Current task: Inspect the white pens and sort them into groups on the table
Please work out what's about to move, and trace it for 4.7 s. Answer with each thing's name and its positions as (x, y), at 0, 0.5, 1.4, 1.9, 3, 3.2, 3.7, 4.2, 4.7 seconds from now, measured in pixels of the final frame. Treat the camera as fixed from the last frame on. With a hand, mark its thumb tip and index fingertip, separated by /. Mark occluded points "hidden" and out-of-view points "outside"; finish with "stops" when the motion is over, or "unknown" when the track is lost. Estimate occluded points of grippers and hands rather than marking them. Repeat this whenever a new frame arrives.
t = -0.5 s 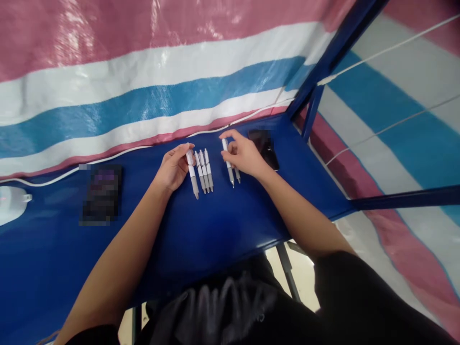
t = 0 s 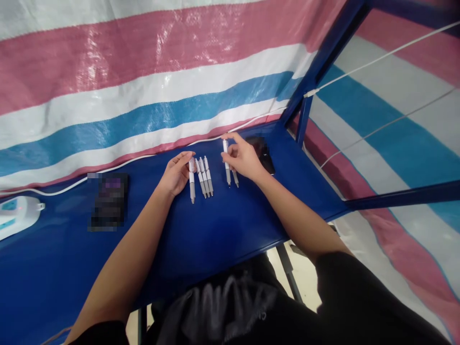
white pen with grey grip: (192, 180) (193, 180) (194, 182) (194, 180) (195, 181) (196, 179) (198, 165) (199, 160) (201, 158)
white pen with grey grip: (227, 163) (228, 168) (227, 171) (226, 171) (229, 177) stops
left hand: (194, 152)/(195, 154) (195, 153)/(195, 155) (196, 152)/(195, 155) (196, 153)/(196, 155) (196, 153)/(196, 155) (192, 149)/(190, 153) (188, 144)/(184, 147) (192, 149)/(193, 155) (187, 148)/(188, 153)
right hand: (222, 156)/(219, 142) (223, 158)/(219, 146) (223, 159)/(219, 146) (224, 159)/(219, 147) (224, 159)/(220, 153) (220, 157)/(221, 156) (200, 173)/(213, 184) (209, 169)/(218, 172) (210, 164)/(218, 163)

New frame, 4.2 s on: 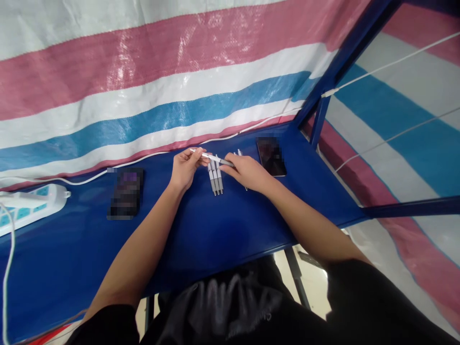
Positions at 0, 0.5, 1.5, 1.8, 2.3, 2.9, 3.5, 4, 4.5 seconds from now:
white pen with grey grip: (211, 157) (212, 155) (219, 151) (220, 152) (220, 153) (217, 154) (217, 157) stops
left hand: (204, 146)/(205, 152) (200, 145)/(200, 150) (213, 156)/(215, 162) (213, 156)/(213, 162) (214, 157)/(214, 163) (211, 155)/(210, 163) (213, 157)/(209, 159) (212, 157)/(208, 160) (212, 153)/(207, 159)
right hand: (220, 166)/(229, 170) (221, 161)/(229, 160) (239, 137)/(243, 131) (249, 132)/(254, 120) (236, 143)/(239, 140) (231, 149)/(238, 150) (230, 148)/(236, 161) (230, 149)/(237, 166) (227, 155)/(236, 172)

